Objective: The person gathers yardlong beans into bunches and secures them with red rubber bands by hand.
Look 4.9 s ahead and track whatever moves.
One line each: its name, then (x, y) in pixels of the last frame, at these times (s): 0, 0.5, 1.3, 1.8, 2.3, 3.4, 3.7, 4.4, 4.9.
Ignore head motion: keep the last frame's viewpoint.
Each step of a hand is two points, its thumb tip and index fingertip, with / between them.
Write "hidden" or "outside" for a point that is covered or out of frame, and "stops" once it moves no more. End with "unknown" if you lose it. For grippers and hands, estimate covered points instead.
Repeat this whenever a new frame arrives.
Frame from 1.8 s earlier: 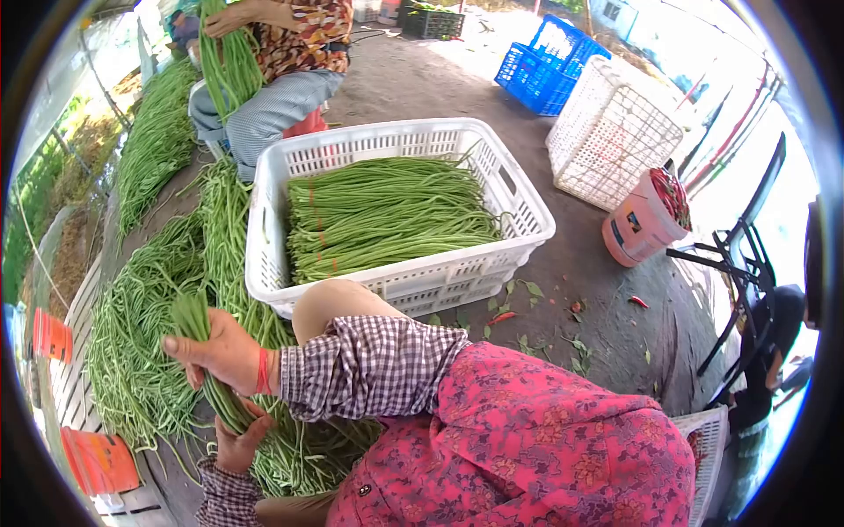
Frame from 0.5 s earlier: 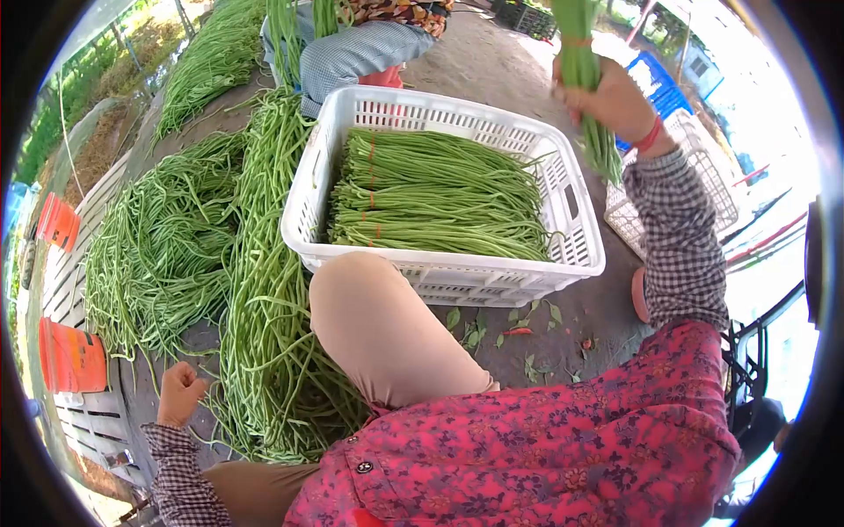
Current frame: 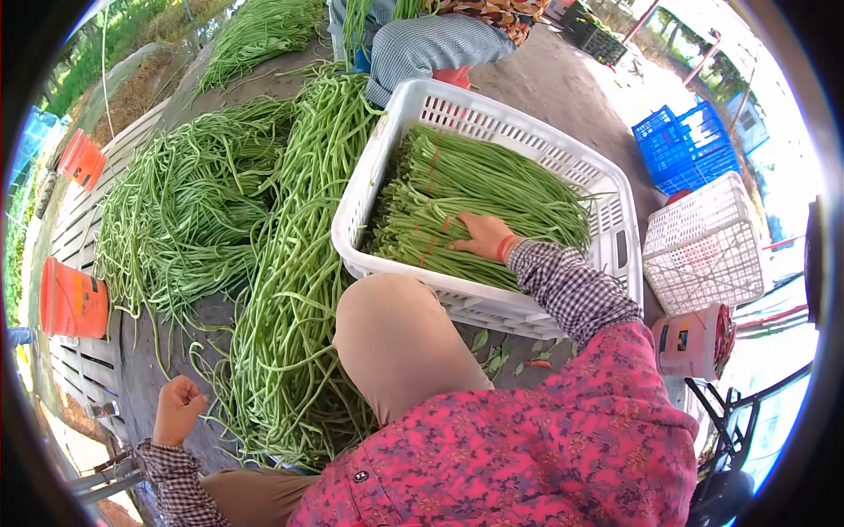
banded bunch of yardlong beans: (468, 241) (466, 243) (457, 250) (455, 243) (450, 237) hidden hidden hidden hidden
banded bunch of yardlong beans: hidden hidden hidden hidden hidden (211, 272) (188, 313) (70, 314) (116, 407)
left hand: (204, 399)/(195, 399) (205, 398)/(199, 396) (204, 395)/(201, 389) (209, 391)/(206, 384) (202, 394)/(198, 390) (238, 263)/(240, 247) (228, 316)/(217, 296) (53, 303)/(26, 281) (81, 406)/(79, 365)
right hand: (450, 247)/(460, 219) (449, 234)/(451, 212) (425, 252)/(445, 246) (417, 246)/(428, 236) (425, 234)/(433, 221) (343, 225)/(359, 179) (341, 226)/(352, 176) (339, 229)/(342, 190) (141, 437)/(118, 380)

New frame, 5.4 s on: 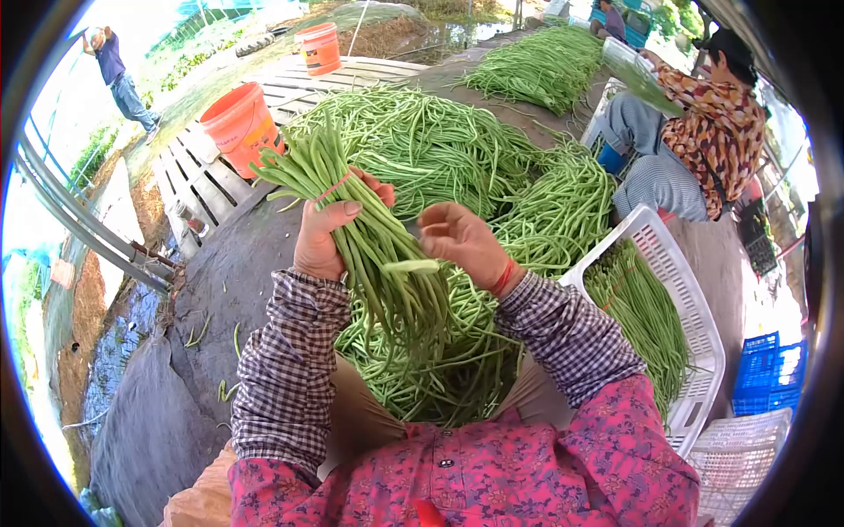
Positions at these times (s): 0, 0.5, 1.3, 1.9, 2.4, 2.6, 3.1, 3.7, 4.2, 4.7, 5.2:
banded bunch of yardlong beans: (367, 240) (388, 238) (419, 225) (421, 223) (402, 219) (403, 221) (403, 213) (406, 221) (387, 216) (399, 221) (395, 223)
left hand: (354, 205)/(363, 176) (374, 218)/(382, 176) (409, 199)/(405, 169) (411, 230)/(423, 181) (399, 217)/(404, 177) (395, 220)/(402, 182) (402, 222)/(408, 189) (397, 217)/(404, 183) (380, 209)/(383, 181) (391, 219)/(398, 185) (387, 221)/(399, 191)
right hand: (425, 240)/(417, 222) (484, 198)/(464, 213) (434, 243)/(431, 214) (458, 222)/(463, 178) (441, 243)/(454, 233) (448, 263)/(451, 255) (445, 230)/(451, 217) (434, 230)/(433, 214) (442, 230)/(430, 205) (429, 236)/(435, 214) (417, 235)/(418, 210)

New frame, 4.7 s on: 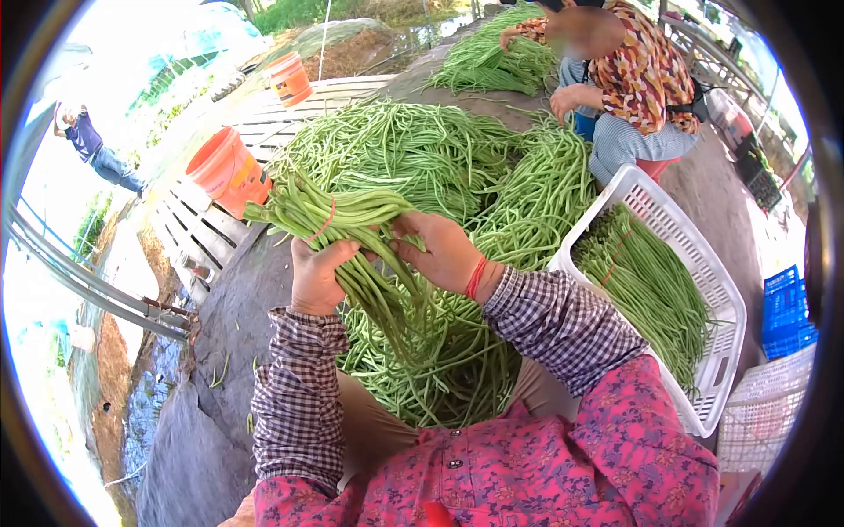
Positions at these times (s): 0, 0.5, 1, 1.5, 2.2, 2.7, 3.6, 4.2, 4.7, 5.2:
banded bunch of yardlong beans: (361, 241) (359, 244) (333, 240) (347, 239) (325, 240) (347, 246) (225, 302) (244, 292) (257, 283) (302, 274)
few loose yardlong beans: hidden hidden hidden (393, 217) (448, 212) (392, 233) (525, 203) (364, 161) hidden hidden
left hand: (350, 242)/(352, 208) (349, 244)/(356, 213) (298, 228)/(304, 203) (340, 236)/(342, 210) (295, 235)/(304, 209) (352, 252)/(353, 215) (200, 295)/(189, 285) (228, 287)/(220, 262) (227, 272)/(233, 248) (265, 253)/(274, 236)
right hand: (393, 249)/(397, 227) (384, 250)/(382, 226) (413, 236)/(418, 242) (377, 248)/(379, 236) (421, 185)/(418, 205) (366, 253)/(361, 251) (529, 150)/(519, 178) (329, 141)/(358, 137) (289, 287)/(271, 246) (353, 260)/(342, 242)

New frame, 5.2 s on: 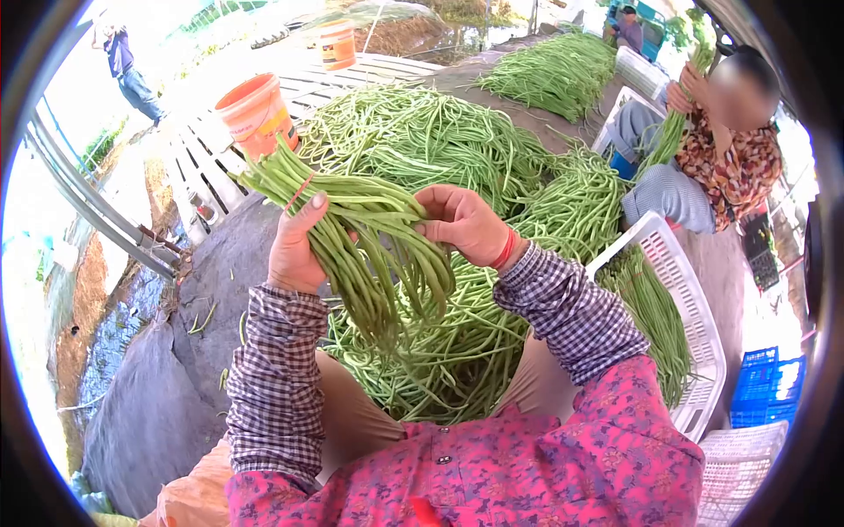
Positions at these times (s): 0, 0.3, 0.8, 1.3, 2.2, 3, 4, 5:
banded bunch of yardlong beans: (356, 231) (363, 218) (374, 214) (388, 220) (383, 227) (301, 232) (355, 231) (276, 241)
pale loose yardlong beans: hidden hidden hidden hidden hidden (548, 185) (448, 212) (507, 195)
left hand: (322, 198)/(332, 184) (338, 186)/(348, 173) (349, 212)/(360, 168) (370, 222)/(380, 182) (371, 226)/(373, 171) (231, 217)/(250, 169) (310, 211)/(330, 169) (205, 222)/(215, 186)
right hand: (416, 229)/(406, 209) (436, 234)/(432, 199) (427, 228)/(443, 208) (449, 196)/(440, 179) (416, 239)/(416, 231) (588, 126)/(577, 140) (429, 221)/(423, 220) (496, 156)/(490, 171)

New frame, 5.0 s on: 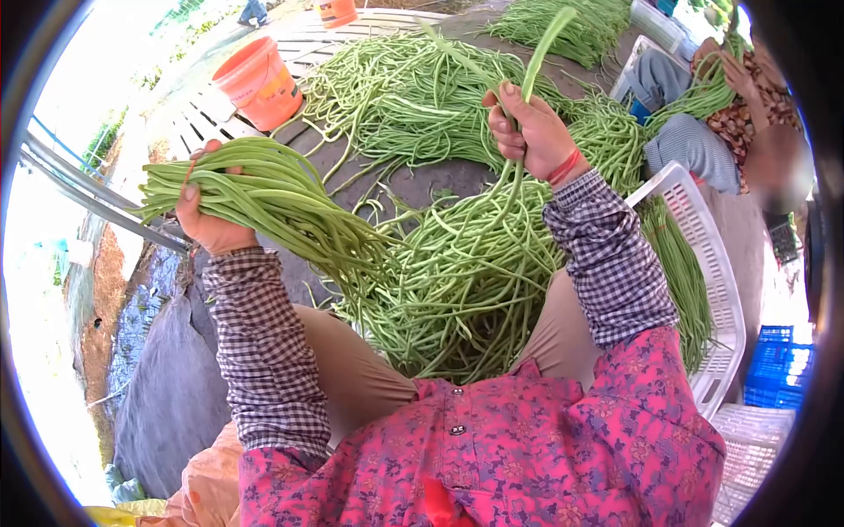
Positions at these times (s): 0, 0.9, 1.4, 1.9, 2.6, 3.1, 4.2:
banded bunch of yardlong beans: (268, 198) (240, 206) (292, 185) (384, 166) (399, 156) stops
pale loose yardlong beans: (517, 132) (460, 230) hidden hidden hidden hidden hidden
left hand: (191, 189)/(200, 151) (219, 175)/(217, 161) (253, 143)/(275, 135) (342, 160)/(363, 111) (379, 146)/(399, 106) (374, 156)/(402, 96) (386, 130)/(387, 95)
right hand: (501, 89)/(495, 106) (439, 236)/(450, 242) (329, 186)/(322, 115) (431, 156)/(409, 150) (452, 139)/(429, 155) (463, 130)/(443, 127) (419, 150)/(407, 152)

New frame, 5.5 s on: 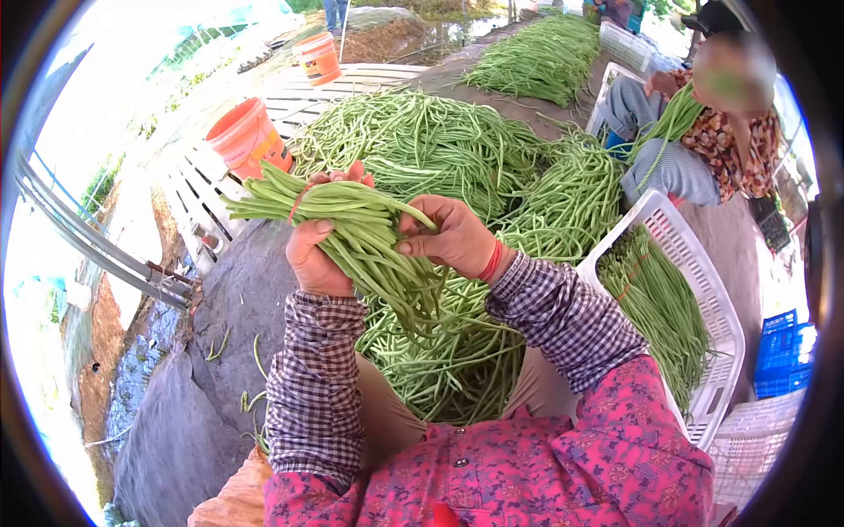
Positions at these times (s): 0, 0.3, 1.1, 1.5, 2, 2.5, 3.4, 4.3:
banded bunch of yardlong beans: (351, 231) (353, 229) (355, 236) (357, 232) (379, 234) (371, 235) (336, 237) (298, 240)
single yardlong bean: (417, 216) (402, 242) (407, 235) (409, 233) (435, 247) (427, 251) (431, 230) (486, 211)
left hand: (331, 223)/(325, 171) (334, 223)/(326, 173) (323, 226)/(325, 174) (346, 226)/(339, 177) (379, 232)/(371, 181) (357, 214)/(358, 194) (315, 214)/(301, 190) (226, 224)/(233, 213)
right hand: (403, 247)/(405, 233) (405, 251)/(394, 235) (398, 257)/(393, 244) (395, 269)/(393, 253) (429, 249)/(406, 241) (405, 234)/(396, 252) (404, 237)/(404, 254) (467, 207)/(469, 229)

